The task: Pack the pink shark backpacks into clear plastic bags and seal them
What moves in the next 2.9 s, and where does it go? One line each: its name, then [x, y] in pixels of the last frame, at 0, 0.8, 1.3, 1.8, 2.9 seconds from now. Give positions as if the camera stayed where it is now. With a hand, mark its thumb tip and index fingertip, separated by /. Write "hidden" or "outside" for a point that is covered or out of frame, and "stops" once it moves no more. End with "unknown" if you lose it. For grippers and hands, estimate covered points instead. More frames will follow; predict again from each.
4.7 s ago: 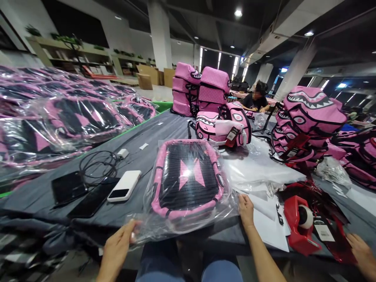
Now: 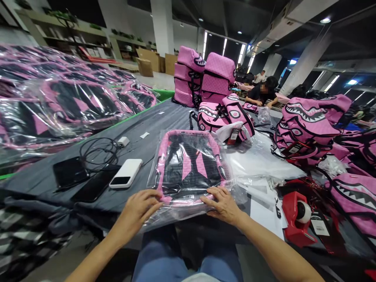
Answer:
right hand: [206, 213]/[201, 198] [326, 239]/[318, 245] [316, 241]/[315, 248] [219, 216]/[222, 220] [165, 215]/[173, 203]

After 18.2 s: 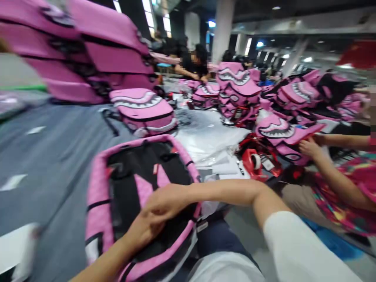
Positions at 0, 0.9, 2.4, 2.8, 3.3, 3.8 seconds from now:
pink shark backpack: [144, 200] [157, 212] hidden [152, 176] [142, 213] [150, 208]
clear plastic bag: hidden hidden [204, 137] [197, 103] [183, 166] hidden
left hand: [170, 214]/[169, 211] [166, 220]/[163, 204] unknown
right hand: [140, 229]/[143, 227] [157, 239]/[155, 232] [192, 111]/[191, 113] [199, 20]/[202, 37] [180, 174]/[188, 178] unknown

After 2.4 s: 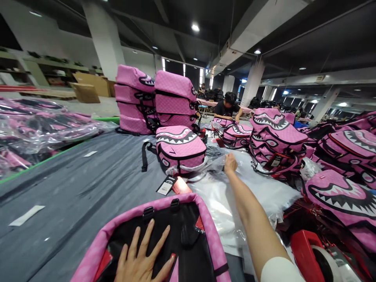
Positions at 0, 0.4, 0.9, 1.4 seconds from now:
pink shark backpack: hidden [160, 245] outside outside
clear plastic bag: [235, 188] [242, 160] outside hidden
right hand: [224, 155]/[224, 156] [265, 79]/[262, 93] outside unknown

